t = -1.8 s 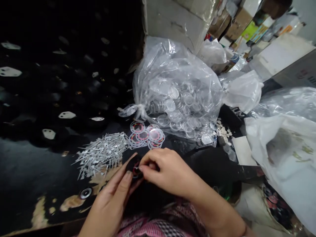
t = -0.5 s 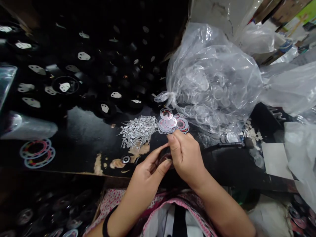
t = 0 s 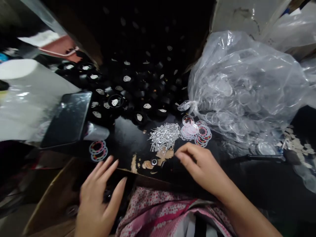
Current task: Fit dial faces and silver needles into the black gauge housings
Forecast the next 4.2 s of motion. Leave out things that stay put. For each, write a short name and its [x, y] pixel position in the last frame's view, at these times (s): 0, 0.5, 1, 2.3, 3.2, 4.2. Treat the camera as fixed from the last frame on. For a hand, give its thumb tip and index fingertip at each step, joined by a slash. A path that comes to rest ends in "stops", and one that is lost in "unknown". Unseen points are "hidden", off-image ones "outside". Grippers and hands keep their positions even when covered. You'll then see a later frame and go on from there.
black gauge housing: [140, 118] [144, 135] [173, 162] [178, 152] [153, 164] [154, 151]
printed ring dial face: hidden hidden hidden [189, 153] [153, 164] [154, 152]
left hand: [124, 178]/[120, 159] [154, 144]/[146, 123] [183, 164]/[174, 153] [173, 151]/[178, 147] [153, 163]/[154, 157] [157, 151]/[156, 140]
right hand: [178, 153]/[178, 159] [172, 163]/[173, 155] [190, 132]/[194, 125] [192, 148]/[189, 144] [173, 154]/[171, 154] [174, 154]/[176, 159]

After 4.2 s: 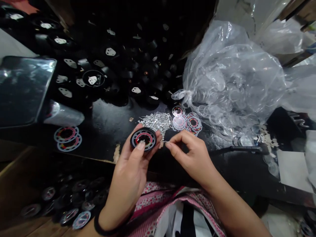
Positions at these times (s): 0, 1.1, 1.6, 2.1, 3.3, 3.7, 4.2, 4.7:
black gauge housing: [144, 140] [167, 145] [166, 153] [160, 143] [169, 143] [165, 145] [156, 136] [132, 118]
printed ring dial face: [144, 140] [169, 147] [164, 145] [160, 144] [169, 142] [165, 144] [157, 137] [135, 120]
thin metal rod tool: [246, 149] [246, 149] [246, 149] [246, 149] [244, 162] [248, 143] [248, 144] [250, 150]
left hand: [148, 139]/[147, 128] [171, 149]/[169, 139] [168, 159]/[166, 141] [164, 144]/[162, 137] [167, 140]/[172, 139] [161, 143]/[167, 143] [158, 139]/[156, 126] [140, 124]/[134, 110]
right hand: [167, 143]/[169, 149] [174, 150]/[174, 154] [175, 155]/[177, 167] [211, 146]/[213, 155] [248, 168]/[247, 166] [245, 145]/[243, 143] [240, 145]/[241, 141] [243, 154]/[239, 148]

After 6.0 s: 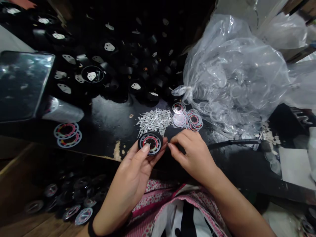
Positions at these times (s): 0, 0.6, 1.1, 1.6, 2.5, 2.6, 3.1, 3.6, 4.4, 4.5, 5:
black gauge housing: [151, 144] [168, 145] [169, 148] [171, 155] [185, 148] [189, 149] [187, 148] [184, 149] [186, 148] [184, 146] [180, 144]
printed ring dial face: [151, 144] [168, 147] [171, 151] [177, 149] [185, 147] [189, 148] [186, 147] [186, 148] [186, 148] [184, 146] [182, 145]
silver gauge needle: hidden [169, 149] [173, 153] [175, 160] [185, 147] [188, 148] [185, 147] [185, 147] [186, 148] [184, 146] [183, 145]
thin metal rod tool: [245, 142] [245, 142] [245, 142] [245, 142] [242, 139] [227, 145] hidden hidden [249, 142] [255, 142] [251, 147]
left hand: [148, 142]/[153, 136] [170, 148]/[169, 135] [172, 154]/[171, 141] [169, 162]/[172, 144] [178, 143]/[187, 147] [182, 144]/[190, 147] [186, 145]/[189, 143] [188, 144]/[190, 144] [181, 143]/[184, 143] [180, 141]/[183, 140] [181, 144]/[179, 138]
right hand: [170, 144]/[172, 148] [173, 147]/[175, 153] [177, 152]/[180, 159] [181, 158]/[184, 169] [250, 135]/[247, 131] [243, 139]/[243, 137] [202, 142]/[196, 153] [197, 147]/[195, 159] [261, 141]/[253, 139] [260, 142]/[254, 139] [185, 144]/[183, 148]

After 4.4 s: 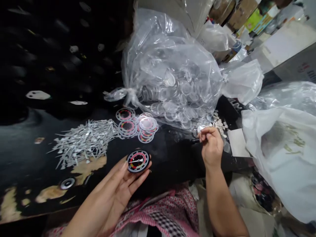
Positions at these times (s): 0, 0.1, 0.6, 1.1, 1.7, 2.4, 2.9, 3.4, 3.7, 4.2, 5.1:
black gauge housing: [138, 161] [134, 160] [125, 161] [127, 160] [111, 156] [102, 182] hidden hidden hidden hidden hidden
black gauge housing: [78, 104] [78, 104] [78, 104] [78, 104] [78, 104] [78, 104] [79, 104] [103, 160] [102, 172] [95, 158] [118, 162]
printed ring dial face: [138, 161] [134, 160] [127, 161] [127, 161] [111, 156] [105, 186] hidden hidden hidden hidden hidden
printed ring dial face: hidden hidden hidden hidden hidden hidden hidden hidden hidden [130, 147] [118, 164]
silver gauge needle: [138, 161] [133, 160] [130, 160] [127, 161] hidden hidden hidden hidden hidden hidden hidden
clear plastic lens cover: hidden hidden hidden [170, 107] [109, 155] [106, 187] hidden hidden hidden hidden hidden
left hand: [129, 157]/[138, 155] [125, 157]/[134, 152] [121, 162]/[126, 153] [118, 160]/[123, 151] [102, 154]/[112, 152] [97, 191]/[101, 172] [84, 119]/[84, 102] [83, 159]/[99, 143] [93, 168]/[102, 154] [75, 161]/[97, 148] [110, 170]/[112, 152]
right hand: [210, 133]/[204, 133] [209, 135]/[203, 133] [128, 160]/[130, 164] [167, 113]/[162, 106] [114, 173]/[113, 151] [112, 151]/[121, 162] [129, 145]/[128, 154] [107, 167]/[105, 152] [144, 131]/[148, 119] [135, 141]/[129, 141] [119, 157]/[127, 155]

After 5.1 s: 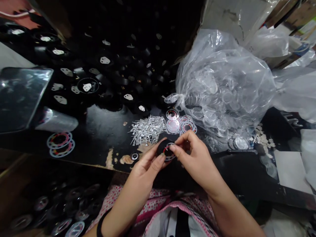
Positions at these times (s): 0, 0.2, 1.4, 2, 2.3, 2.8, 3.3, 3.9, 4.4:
black gauge housing: [167, 151] [164, 160] [121, 145] [127, 138] [135, 151] [148, 144] [160, 146] [159, 151] [154, 152]
printed ring dial face: [169, 152] [164, 162] [118, 145] [123, 138] [131, 151] [147, 144] [161, 148] [162, 153] [157, 152]
silver gauge needle: hidden hidden hidden hidden hidden [156, 149] [161, 151] [160, 156] [158, 152]
left hand: [164, 154]/[165, 141] [165, 162]/[165, 151] [121, 144]/[124, 140] [123, 140]/[127, 135] [129, 150]/[132, 143] [146, 144]/[146, 136] [162, 151]/[160, 142] [161, 156]/[160, 145] [158, 149]/[159, 143]
right hand: [171, 146]/[176, 147] [168, 156]/[168, 151] [163, 141]/[163, 144] [153, 142]/[156, 142] [148, 146]/[152, 146] [159, 149]/[160, 153] [166, 150]/[166, 155] [167, 154]/[170, 163] [191, 152]/[199, 166]

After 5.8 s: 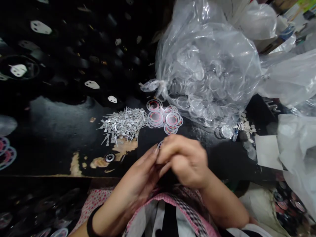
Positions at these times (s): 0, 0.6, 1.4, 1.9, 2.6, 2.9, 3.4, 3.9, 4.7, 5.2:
black gauge housing: [161, 148] [163, 142] [152, 144] [151, 148] [147, 147] [155, 153] [149, 159] hidden hidden hidden
black gauge housing: [113, 99] [113, 99] [113, 99] [113, 99] [113, 99] [113, 99] [113, 99] [113, 99] [137, 150] [131, 145]
printed ring dial face: [161, 146] [163, 142] [152, 143] [151, 148] [147, 149] [155, 155] hidden hidden hidden hidden
silver gauge needle: [164, 146] [163, 142] [155, 146] [150, 148] hidden hidden hidden hidden hidden hidden
clear plastic lens cover: hidden hidden hidden [192, 104] [147, 147] [155, 155] [149, 162] hidden hidden hidden
left hand: [163, 144]/[168, 142] [155, 139]/[161, 135] [153, 142]/[154, 141] [154, 143]/[154, 141] [151, 144]/[152, 130] [160, 153]/[161, 134] [158, 161]/[157, 142] [52, 201]/[20, 172] [140, 152]/[141, 138] [120, 135]/[137, 132]
right hand: [173, 151]/[167, 167] [205, 139]/[197, 135] [155, 142]/[156, 142] [192, 107]/[189, 103] [152, 140]/[142, 134] [160, 127]/[158, 144] [150, 132]/[155, 151] [137, 139]/[141, 149] [152, 131]/[156, 137] [179, 118]/[175, 116]

